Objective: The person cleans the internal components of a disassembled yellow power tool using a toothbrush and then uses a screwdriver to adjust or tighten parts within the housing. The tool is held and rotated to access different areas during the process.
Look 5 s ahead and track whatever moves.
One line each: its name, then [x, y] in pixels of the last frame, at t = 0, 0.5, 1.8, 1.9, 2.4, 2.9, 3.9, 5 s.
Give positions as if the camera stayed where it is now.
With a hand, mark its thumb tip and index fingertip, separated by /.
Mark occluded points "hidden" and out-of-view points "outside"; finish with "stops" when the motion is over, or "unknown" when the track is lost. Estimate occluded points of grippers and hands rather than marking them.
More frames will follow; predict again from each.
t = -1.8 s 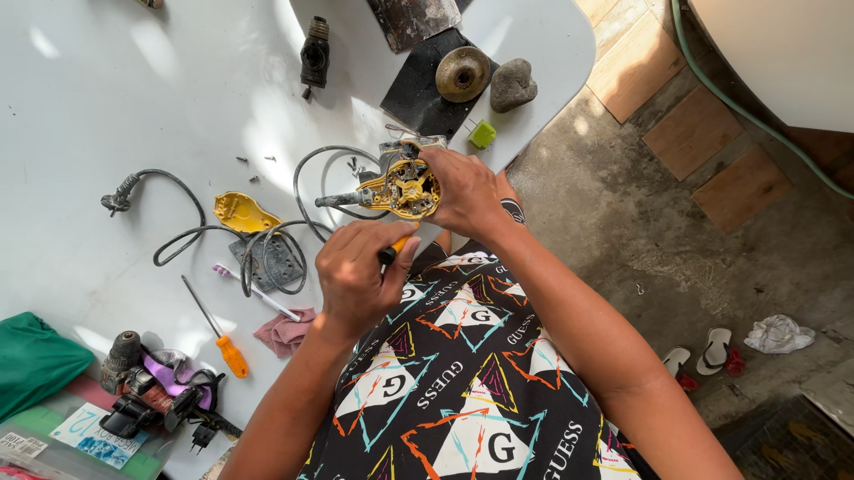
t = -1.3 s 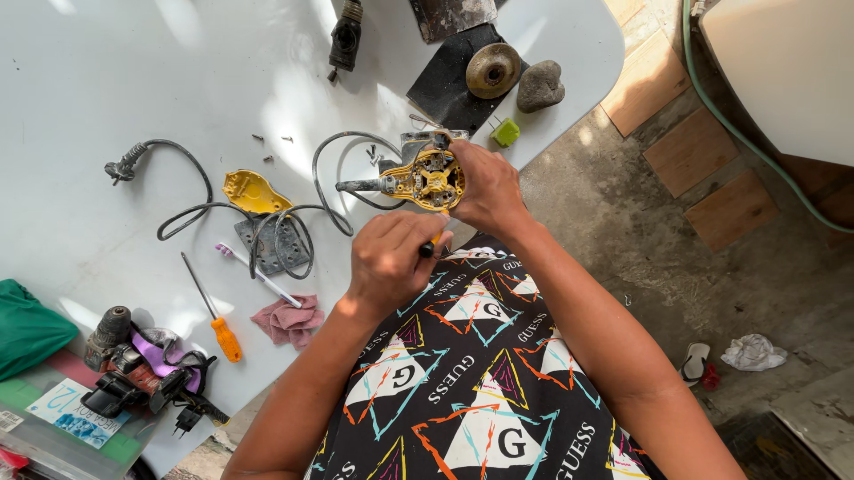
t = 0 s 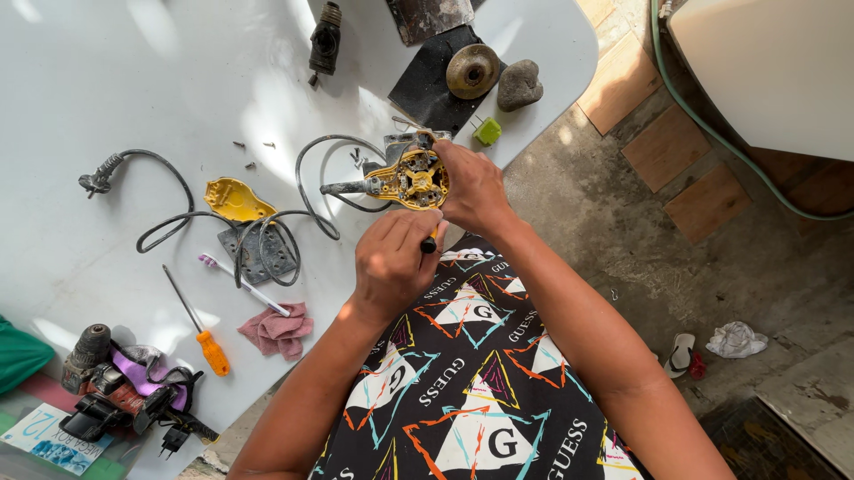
small orange screwdriver with black cap: [431, 239] [430, 215] [401, 197] [396, 192] [415, 193] [411, 193] [412, 211] [403, 206]
left hand: [443, 225]/[435, 215] [448, 209]/[436, 201] [419, 191]/[411, 184] [416, 188]/[410, 180] [432, 188]/[421, 179] [429, 190]/[418, 180] [431, 203]/[425, 187] [424, 198]/[413, 195]

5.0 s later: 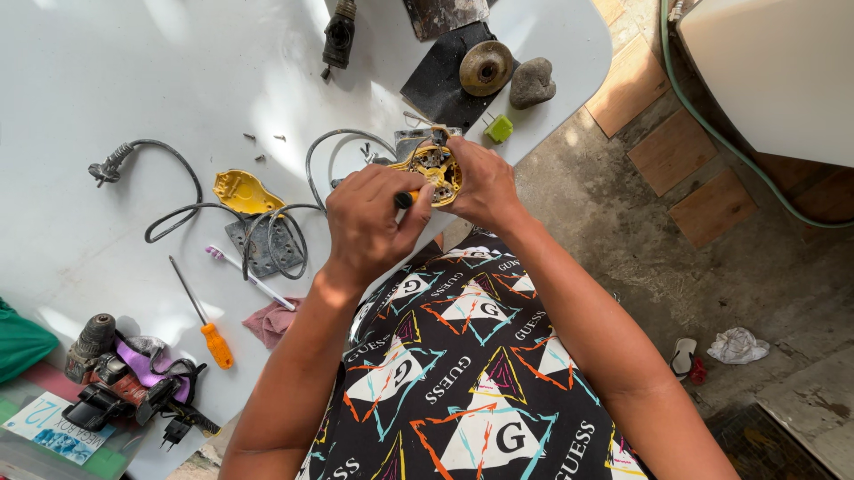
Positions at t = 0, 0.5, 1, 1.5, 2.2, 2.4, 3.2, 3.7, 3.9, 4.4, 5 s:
small orange screwdriver with black cap: [411, 197] [400, 218] [407, 219] [406, 228] [385, 222] [400, 218] [421, 256] [434, 261] [436, 255] [450, 241] [460, 252]
left hand: [433, 189]/[422, 186] [420, 212]/[413, 205] [425, 211]/[419, 204] [427, 220]/[422, 207] [406, 211]/[396, 205] [419, 214]/[408, 207] [436, 240]/[428, 232] [448, 241]/[442, 234] [452, 241]/[444, 237] [465, 230]/[454, 224] [467, 246]/[465, 231]
right hand: [424, 194]/[446, 145] [422, 196]/[451, 152] [420, 192]/[440, 141] [417, 194]/[439, 139] [421, 192]/[444, 145] [421, 193]/[445, 147] [428, 197]/[452, 161] [431, 202]/[452, 158] [433, 206]/[450, 156] [434, 205]/[450, 151] [437, 201]/[450, 145]

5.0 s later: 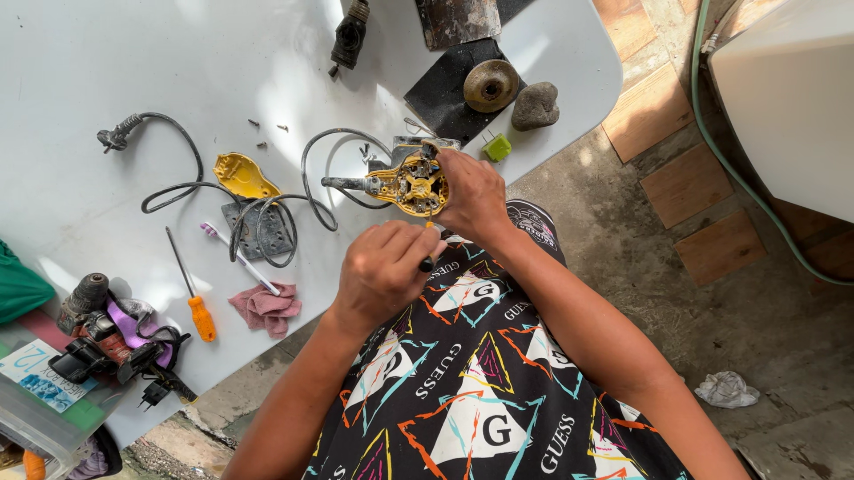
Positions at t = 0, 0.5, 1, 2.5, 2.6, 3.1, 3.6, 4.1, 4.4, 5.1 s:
small orange screwdriver with black cap: [427, 253] [397, 238] [375, 229] [385, 240] [380, 235] [387, 242] [368, 229] [333, 212] [376, 199] [376, 205]
left hand: [435, 248]/[433, 234] [414, 228]/[409, 222] [392, 221]/[385, 217] [404, 232]/[393, 228] [398, 229]/[388, 222] [400, 237]/[395, 226] [390, 215]/[384, 202] [358, 193]/[350, 190] [393, 191]/[385, 184] [395, 198]/[391, 189]
right hand: [421, 203]/[439, 152] [418, 208]/[439, 163] [418, 208]/[442, 167] [420, 208]/[444, 168] [420, 209]/[444, 169] [424, 210]/[443, 171] [426, 216]/[441, 167] [437, 232]/[436, 205] [444, 239]/[436, 220] [422, 237]/[423, 191]

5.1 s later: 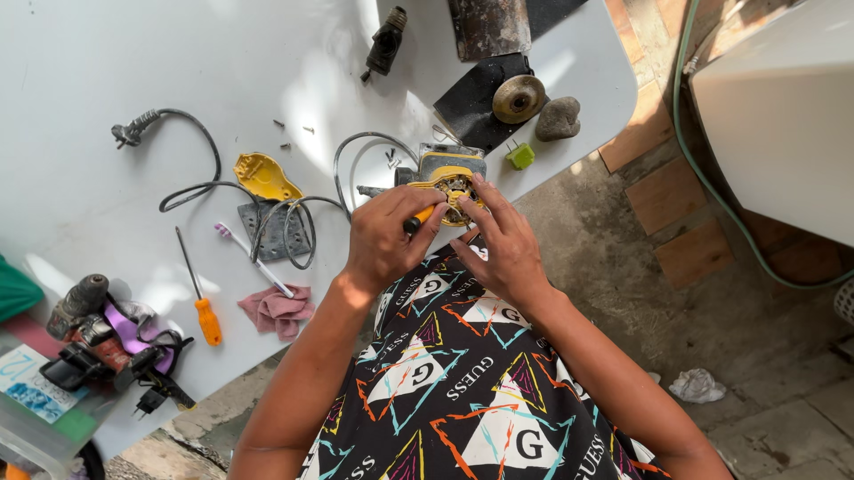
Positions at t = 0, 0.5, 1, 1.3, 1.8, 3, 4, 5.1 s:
small orange screwdriver with black cap: [423, 215] [429, 219] [421, 204] [423, 211] [420, 209] [421, 192] [437, 199] [425, 187]
left hand: [443, 208]/[440, 199] [447, 208]/[446, 196] [438, 196]/[434, 190] [441, 202]/[439, 196] [440, 204]/[439, 195] [440, 191]/[436, 185] [452, 201]/[444, 192] [443, 186]/[443, 177]

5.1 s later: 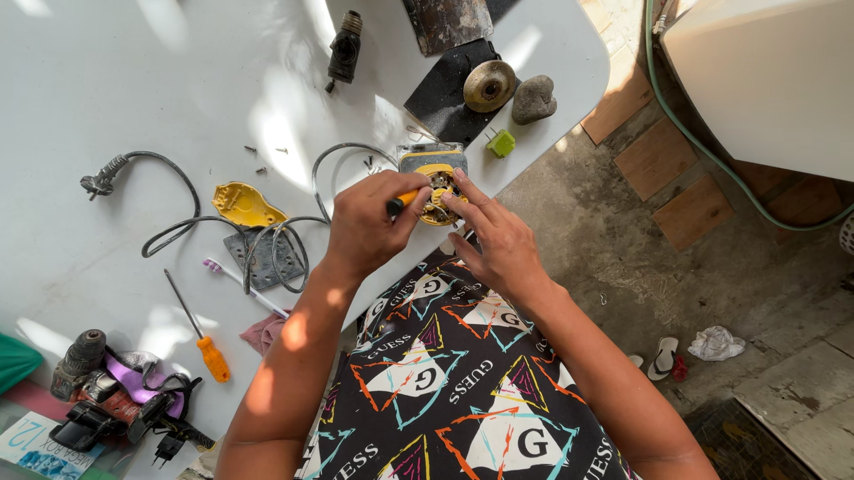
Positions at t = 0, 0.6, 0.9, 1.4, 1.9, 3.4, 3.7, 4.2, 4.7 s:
small orange screwdriver with black cap: [407, 199] [405, 202] [402, 215] [404, 213] [413, 211] [392, 208] [389, 208] [398, 194] [415, 198]
left hand: [425, 195]/[423, 186] [423, 197]/[420, 190] [423, 206]/[421, 196] [422, 204]/[422, 193] [430, 205]/[430, 193] [405, 201]/[402, 196] [404, 203]/[400, 198] [398, 200]/[403, 188] [412, 210]/[417, 196]
right hand: [454, 239]/[446, 199] [454, 239]/[447, 200] [454, 239]/[447, 200] [453, 239]/[446, 200] [453, 240]/[446, 199] [454, 238]/[444, 198] [453, 236]/[444, 195] [445, 243]/[436, 217] [455, 228]/[469, 183]

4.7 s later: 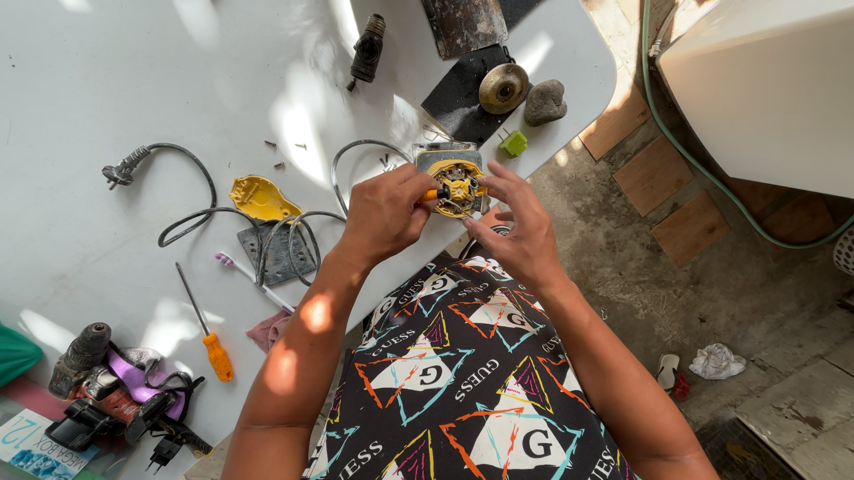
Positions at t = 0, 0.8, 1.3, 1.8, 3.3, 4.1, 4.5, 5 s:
yellow corded palm sander: [452, 183] [452, 180] [445, 175] [496, 188] [680, 223] [705, 218] [716, 226] [730, 236]
small orange screwdriver with black cap: [430, 195] [375, 178] [392, 240] [376, 219] outside stops
left hand: [428, 204]/[434, 191] [399, 183]/[389, 161] [399, 244]/[393, 231] [390, 235]/[374, 213] outside outside unknown
right hand: [469, 223]/[484, 180] [470, 238]/[486, 172] [460, 192]/[471, 140] [545, 182]/[513, 170] [690, 237]/[647, 201] [722, 235]/[673, 195] [736, 232]/[682, 206] [735, 243]/[699, 233]

